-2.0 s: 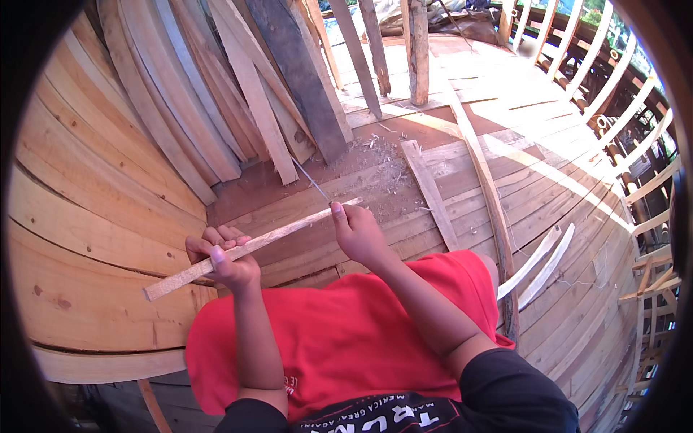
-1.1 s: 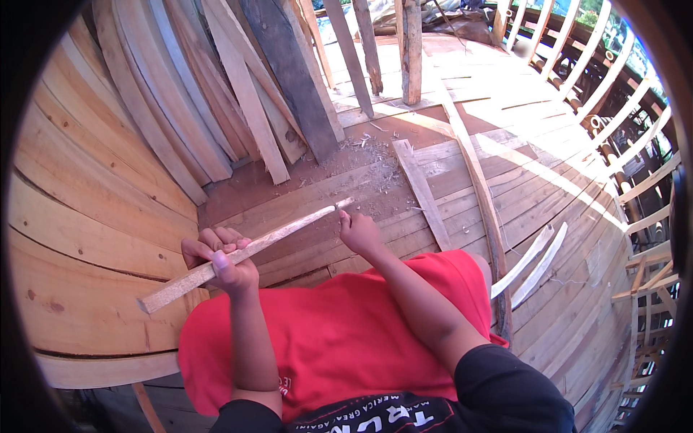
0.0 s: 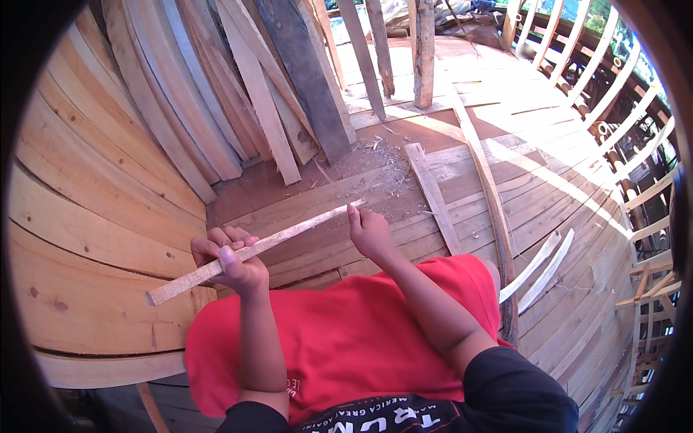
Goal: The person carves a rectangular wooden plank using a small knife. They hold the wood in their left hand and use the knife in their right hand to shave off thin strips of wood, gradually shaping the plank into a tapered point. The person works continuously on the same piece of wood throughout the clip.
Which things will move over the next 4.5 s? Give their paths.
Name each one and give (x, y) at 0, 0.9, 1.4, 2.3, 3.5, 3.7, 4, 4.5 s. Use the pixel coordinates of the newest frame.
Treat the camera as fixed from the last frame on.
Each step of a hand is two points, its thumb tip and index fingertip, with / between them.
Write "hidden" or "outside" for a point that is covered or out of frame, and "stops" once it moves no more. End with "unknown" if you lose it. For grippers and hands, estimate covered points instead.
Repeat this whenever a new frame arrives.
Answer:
tapered wooden plank: (260, 247) (273, 236) (265, 240) (265, 240) (273, 240) (262, 245) (266, 245) (266, 229)
small knife: (349, 206) (357, 206) (355, 195) (354, 193) (354, 210) (335, 202) (350, 195) (362, 206)
left hand: (224, 242)/(219, 247) (222, 230)/(218, 247) (208, 236)/(209, 250) (216, 239)/(214, 251) (222, 241)/(218, 245) (216, 243)/(215, 251) (223, 246)/(217, 248) (230, 233)/(199, 205)
right hand: (353, 208)/(359, 225) (357, 208)/(362, 225) (353, 202)/(353, 222) (364, 196)/(360, 225) (355, 208)/(358, 227) (345, 207)/(351, 227) (354, 202)/(359, 221) (365, 208)/(370, 226)

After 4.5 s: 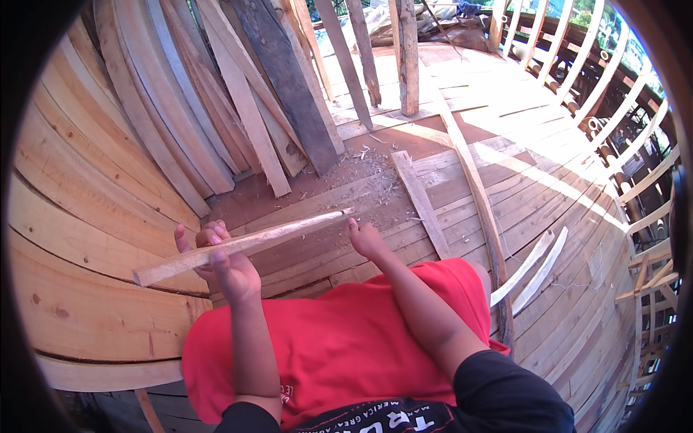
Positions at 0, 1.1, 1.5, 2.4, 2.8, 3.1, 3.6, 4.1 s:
tapered wooden plank: (249, 242) (241, 255) (247, 248) (236, 261) (244, 262) (236, 261) (241, 254) (235, 259)
small knife: (348, 216) (361, 196) (351, 217) (326, 212) (332, 226) (338, 208) (336, 219) (332, 221)
left hand: (215, 247)/(187, 221) (207, 255)/(190, 258) (214, 251)/(196, 255) (220, 254)/(200, 259) (231, 257)/(209, 258) (224, 256)/(204, 257) stops
right hand: (351, 219)/(357, 236) (369, 199)/(352, 220) (353, 217)/(342, 238) (333, 219)/(339, 237) (337, 226)/(345, 243) (339, 220)/(346, 238) (335, 223)/(344, 244) (334, 226)/(341, 243)

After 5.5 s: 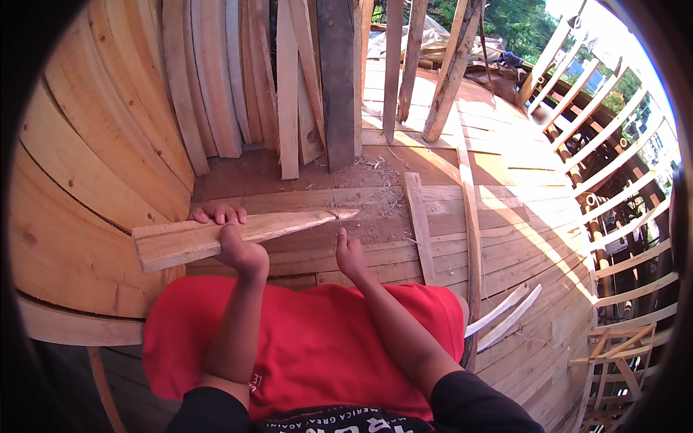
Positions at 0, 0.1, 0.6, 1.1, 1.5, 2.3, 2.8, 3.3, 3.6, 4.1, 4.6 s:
tapered wooden plank: (251, 229) (245, 230) (261, 230) (254, 231) (265, 228) (254, 230) (280, 221) (269, 235) (288, 250) (267, 233) (263, 235)
small knife: (339, 221) (336, 219) (335, 225) (320, 217) (331, 221) (326, 211) (347, 216) (305, 226) (346, 228) (329, 226) (311, 227)
left hand: (233, 222)/(209, 219) (229, 222)/(205, 219) (229, 223)/(205, 220) (218, 221)/(196, 220) (225, 222)/(204, 219) (220, 221)/(198, 221) (245, 215)/(227, 215) (231, 228)/(209, 224) (265, 247)/(237, 239) (225, 223)/(208, 225) (229, 221)/(209, 226)
right hand: (338, 228)/(340, 245) (341, 226)/(341, 243) (336, 228)/(333, 245) (328, 224)/(325, 240) (332, 225)/(332, 241) (334, 221)/(332, 234) (345, 222)/(345, 238) (323, 231)/(323, 252) (353, 231)/(353, 251) (331, 231)/(331, 252) (320, 230)/(321, 253)

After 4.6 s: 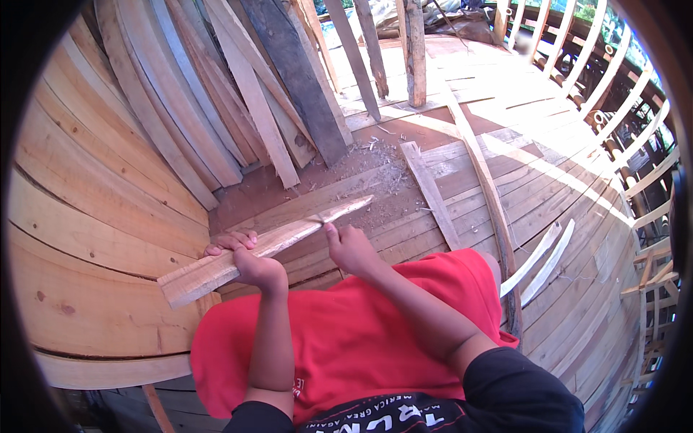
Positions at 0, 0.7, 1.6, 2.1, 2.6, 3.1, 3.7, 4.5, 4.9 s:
tapered wooden plank: (271, 242) (272, 238) (282, 229) (281, 229) (276, 247) (263, 243) (253, 251) (251, 257) (253, 257)
small knife: (323, 222) (354, 211) (366, 206) (360, 201) (344, 220) (329, 218) (317, 225) (329, 215) (330, 210)
left hand: (237, 238)/(219, 248) (239, 235)/(222, 240) (254, 229)/(236, 235) (306, 226)/(258, 223) (284, 246)/(256, 233) (189, 310)/(217, 242) (211, 297)/(228, 259) (222, 301)/(238, 268) (223, 301)/(240, 269)
right hand: (330, 223)/(340, 245) (356, 217)/(364, 233) (370, 213)/(374, 226) (364, 207)/(367, 224) (348, 223)/(354, 243) (336, 225)/(343, 243) (324, 225)/(335, 244) (335, 216)/(342, 234) (344, 216)/(350, 232)

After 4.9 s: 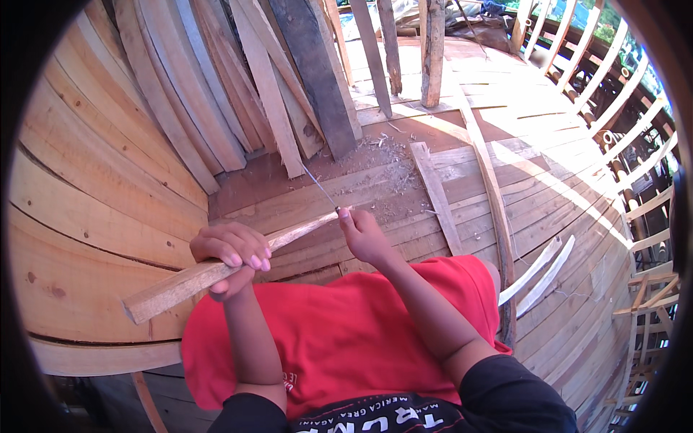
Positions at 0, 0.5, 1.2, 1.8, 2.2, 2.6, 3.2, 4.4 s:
tapered wooden plank: (254, 251) (262, 256) (260, 264) (252, 267) (253, 266) (255, 266) (251, 266) (256, 263)
small knife: (334, 205) (358, 213) (343, 214) (339, 202) (340, 206) (339, 210) (333, 206) (346, 216)
left hand: (221, 296)/(240, 262) (228, 305)/(246, 270) (228, 320)/(248, 282) (228, 322)/(246, 285) (227, 321)/(245, 283) (229, 320)/(247, 282) (223, 320)/(240, 282) (230, 318)/(247, 278)
right hand: (347, 211)/(352, 229) (357, 213)/(367, 232) (344, 216)/(355, 235) (342, 212)/(348, 237) (343, 214)/(349, 237) (347, 216)/(357, 237) (339, 214)/(350, 230) (349, 214)/(361, 232)

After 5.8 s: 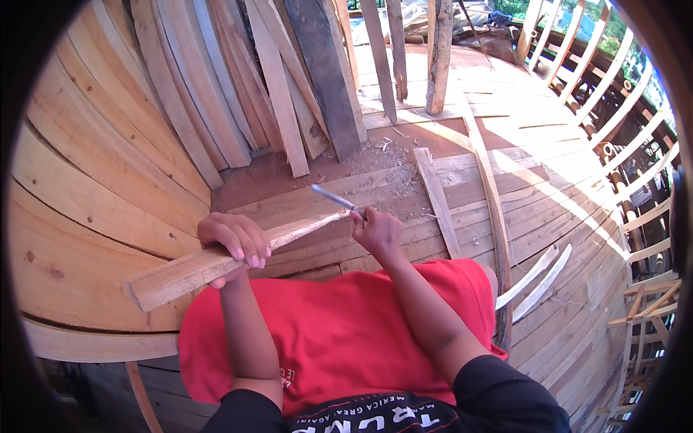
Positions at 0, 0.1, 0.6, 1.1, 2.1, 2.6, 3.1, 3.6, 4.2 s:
small knife: (351, 207) (356, 190) (352, 209) (349, 212) (355, 215) (358, 198) (341, 221) (326, 224) (346, 219)
left hand: (217, 292)/(237, 257) (216, 294)/(236, 259) (218, 291)/(238, 256) (215, 290)/(236, 255) (225, 302)/(246, 264) (219, 306)/(243, 267) (197, 256)/(235, 241) (199, 237)/(229, 240) (200, 246)/(238, 236)
right hand: (357, 210)/(370, 222) (358, 200)/(370, 213) (359, 213)/(372, 217) (359, 216)/(372, 223) (357, 212)/(368, 227) (364, 198)/(369, 218) (354, 218)/(360, 229) (346, 218)/(347, 232) (358, 216)/(361, 230)

